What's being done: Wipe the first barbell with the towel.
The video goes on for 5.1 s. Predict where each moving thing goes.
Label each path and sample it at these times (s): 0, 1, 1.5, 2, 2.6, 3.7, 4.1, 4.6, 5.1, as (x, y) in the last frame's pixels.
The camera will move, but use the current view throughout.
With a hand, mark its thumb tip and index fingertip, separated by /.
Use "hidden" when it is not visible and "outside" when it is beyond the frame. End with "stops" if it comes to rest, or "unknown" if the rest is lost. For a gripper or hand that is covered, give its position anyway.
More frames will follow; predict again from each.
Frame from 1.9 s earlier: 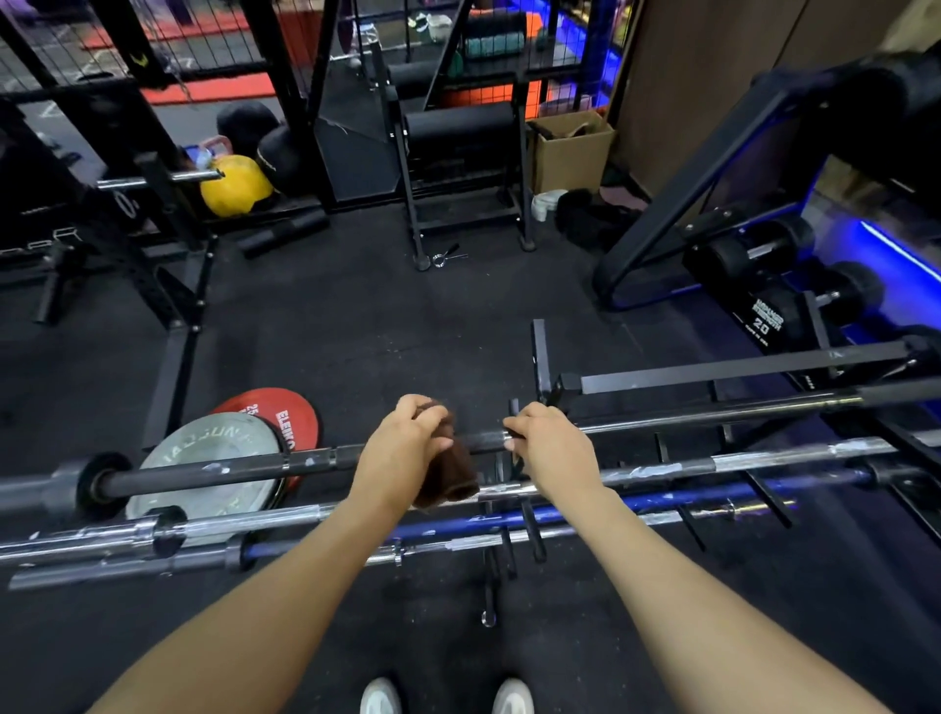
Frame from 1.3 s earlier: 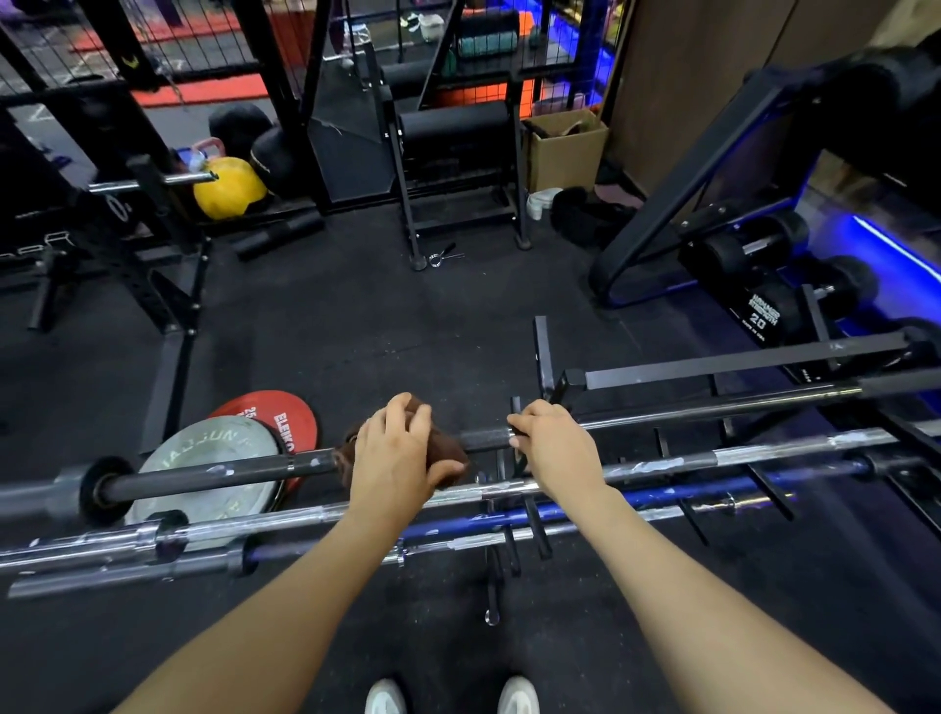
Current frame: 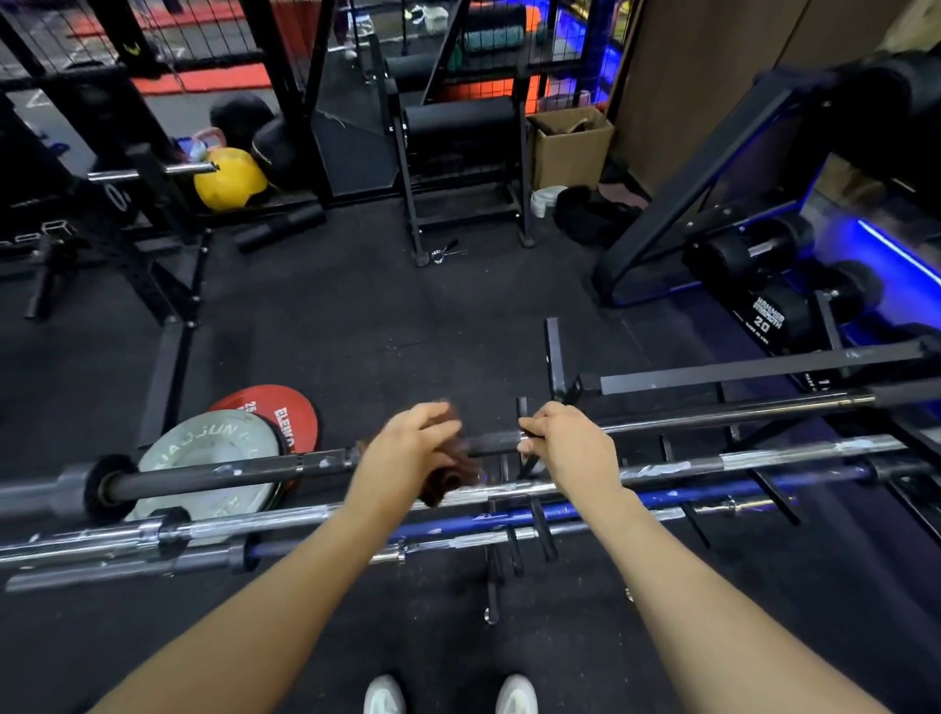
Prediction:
brown towel: (434, 462) (433, 446) (429, 447) (408, 450) (419, 450) (404, 458) (386, 447) (399, 453) (430, 456)
left hand: (451, 456)/(457, 422) (474, 433)/(476, 392) (466, 465)/(472, 434) (441, 475)/(446, 441) (449, 468)/(451, 438) (404, 429)/(401, 414) (369, 422)/(372, 409) (383, 422)/(388, 411) (427, 436)/(434, 420)

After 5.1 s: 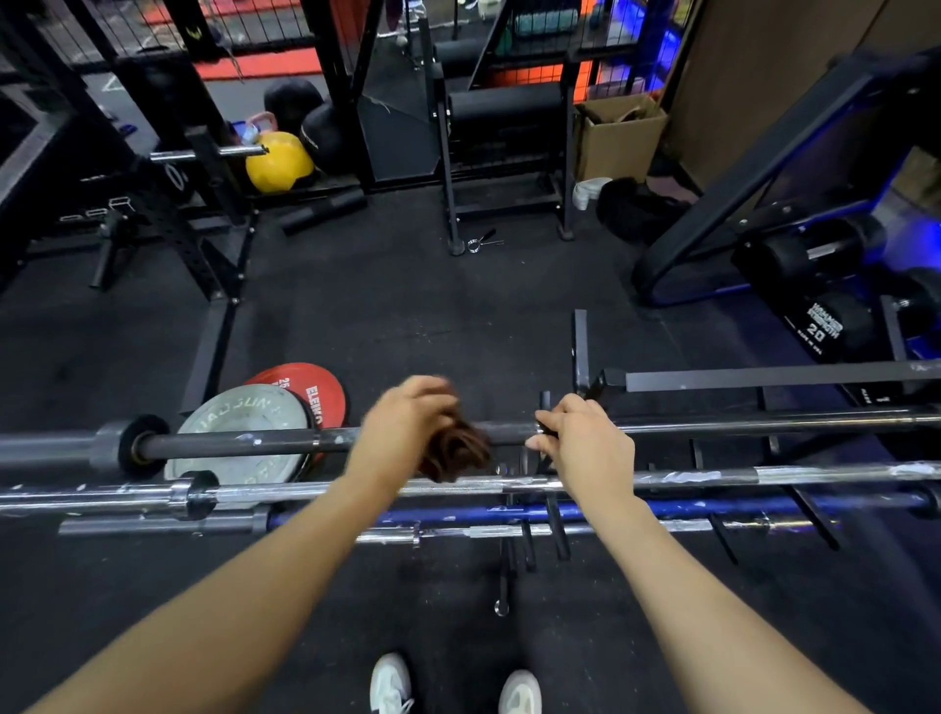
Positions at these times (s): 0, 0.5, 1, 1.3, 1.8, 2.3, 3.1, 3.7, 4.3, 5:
brown towel: (443, 442) (495, 442) (492, 439) (408, 435) (461, 427) (424, 429) (448, 436) (457, 426) (400, 429) (397, 428)
left hand: (441, 421)/(449, 406) (494, 409)/(502, 397) (501, 409)/(506, 406) (404, 410)/(411, 405) (503, 443)/(493, 398) (422, 408)/(430, 394) (473, 402)/(471, 400) (494, 450)/(491, 435) (436, 436)/(440, 421) (431, 428)/(440, 402)
right hand: (530, 426)/(541, 414) (534, 425)/(538, 411) (534, 426)/(536, 412) (524, 425)/(536, 413) (527, 428)/(536, 412) (528, 427)/(537, 413) (527, 427)/(537, 414) (526, 426)/(534, 416) (513, 432)/(531, 415) (491, 433)/(511, 414)

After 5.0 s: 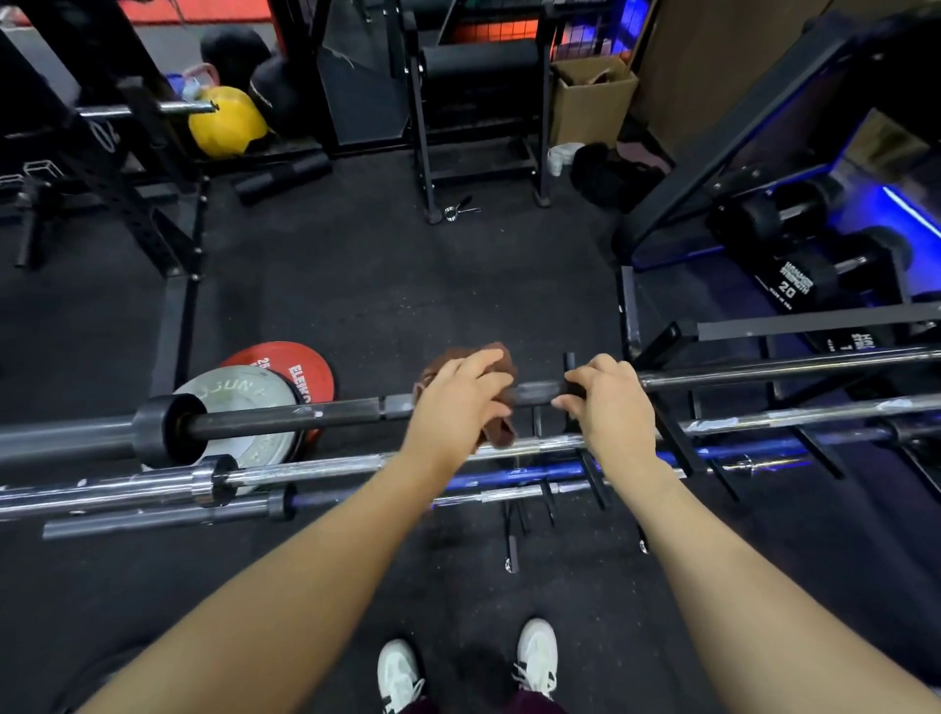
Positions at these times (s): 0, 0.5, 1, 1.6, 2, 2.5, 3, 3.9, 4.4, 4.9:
brown towel: (468, 390) (489, 388) (483, 386) (499, 384) (425, 389) (403, 399) (433, 395) (499, 382) (498, 383) (447, 393)
left hand: (507, 388)/(508, 362) (528, 386)/(528, 367) (525, 377)/(520, 367) (538, 392)/(532, 386) (458, 400)/(448, 401) (437, 403)/(418, 412) (464, 413)/(457, 411) (535, 400)/(526, 403) (534, 405)/(524, 409) (488, 427)/(489, 414)
right hand: (557, 391)/(572, 372) (552, 390)/(566, 376) (553, 389)/(569, 377) (555, 388)/(569, 377) (549, 388)/(563, 377) (552, 388)/(567, 375) (554, 393)/(571, 375) (556, 391)/(573, 374) (555, 389)/(572, 377) (511, 395)/(516, 382)

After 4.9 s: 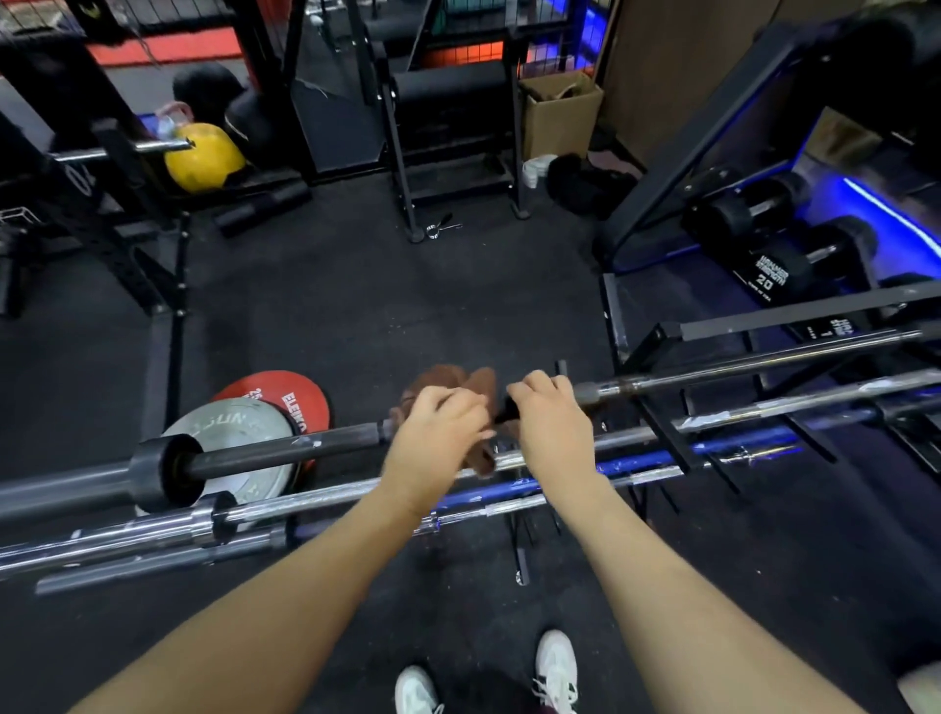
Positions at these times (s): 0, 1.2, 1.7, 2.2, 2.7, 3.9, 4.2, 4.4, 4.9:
brown towel: (448, 411) (434, 407) (420, 413) (393, 418) (363, 424) (402, 414) (438, 414) (393, 422) (455, 427)
left hand: (492, 441)/(491, 428) (472, 424)/(468, 429) (460, 434)/(456, 436) (439, 440)/(435, 438) (390, 447)/(393, 445) (442, 431)/(439, 431) (462, 442)/(461, 441) (438, 440)/(434, 437) (455, 398)/(456, 397)
right hand: (513, 407)/(516, 394) (523, 408)/(531, 400) (523, 409)/(530, 402) (521, 408)/(529, 398) (523, 407)/(530, 399) (522, 406)/(529, 396) (526, 409)/(535, 394) (517, 407)/(527, 395) (509, 405)/(512, 383)

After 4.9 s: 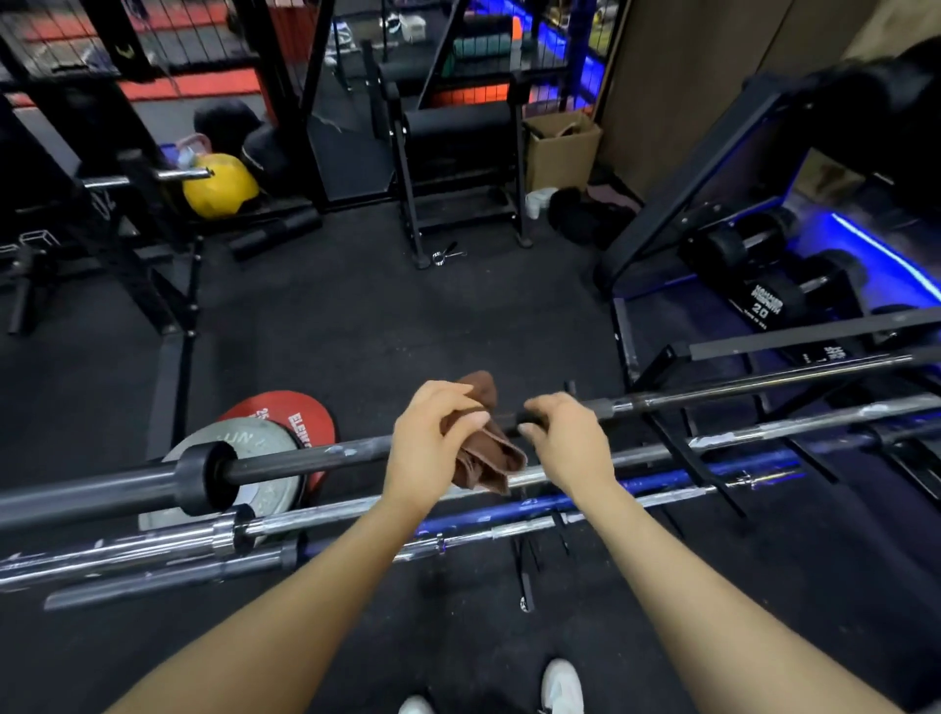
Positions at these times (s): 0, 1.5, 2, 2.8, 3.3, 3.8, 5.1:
brown towel: (476, 439) (512, 332) (496, 353) (478, 372) (459, 383) (499, 375) (487, 341)
left hand: (476, 411)/(478, 410) (492, 271)/(503, 259) (520, 287)/(530, 276) (510, 254)/(455, 284) (464, 313)/(439, 317) (529, 273)/(509, 325) (466, 309)/(464, 267)
right hand: (524, 420)/(527, 400) (552, 325)/(545, 299) (506, 351)/(523, 288) (526, 329)/(504, 297) (528, 343)/(509, 347) (519, 292)/(501, 292) (504, 319)/(502, 320)

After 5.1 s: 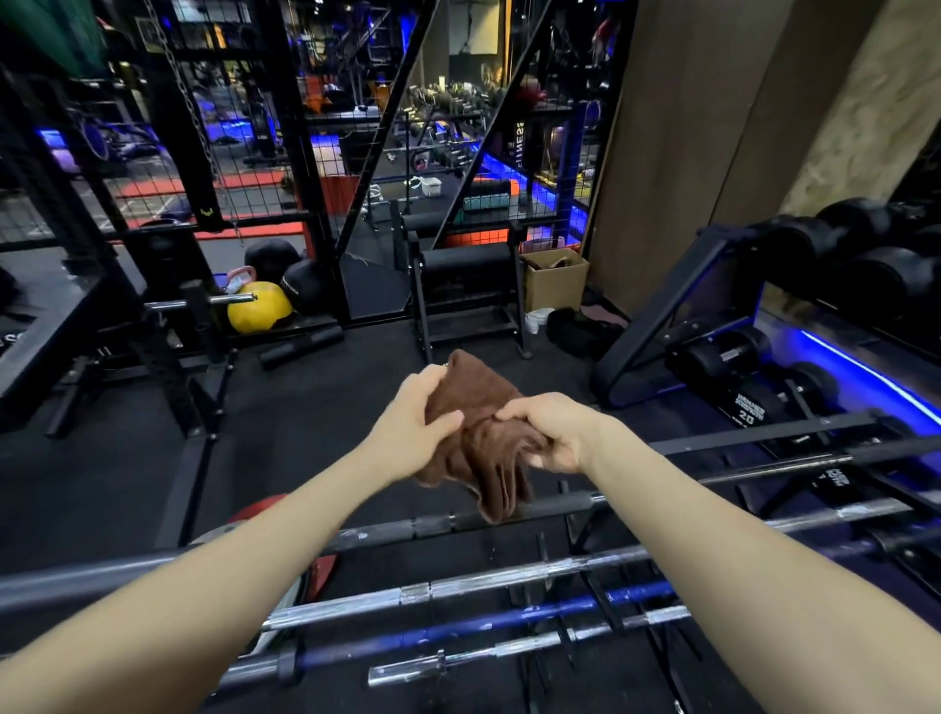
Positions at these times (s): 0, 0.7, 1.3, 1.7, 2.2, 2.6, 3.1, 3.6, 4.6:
brown towel: (479, 436) (474, 490) (516, 514) (473, 522) (423, 519) (419, 515) (413, 512) (474, 508) (438, 515)
left hand: (464, 411)/(463, 381) (455, 454)/(469, 459) (393, 548)/(394, 511) (388, 546)/(392, 521) (398, 542)/(400, 514) (394, 542)/(396, 526) (390, 537)/(393, 524) (343, 546)/(349, 516) (339, 545)/(345, 516)
right hand: (493, 419)/(491, 420) (466, 501)/(468, 439) (500, 521)/(513, 490) (464, 526)/(460, 500) (418, 530)/(415, 511) (410, 518)/(410, 520) (400, 523)/(399, 521) (453, 496)/(469, 496) (425, 504)/(431, 506)

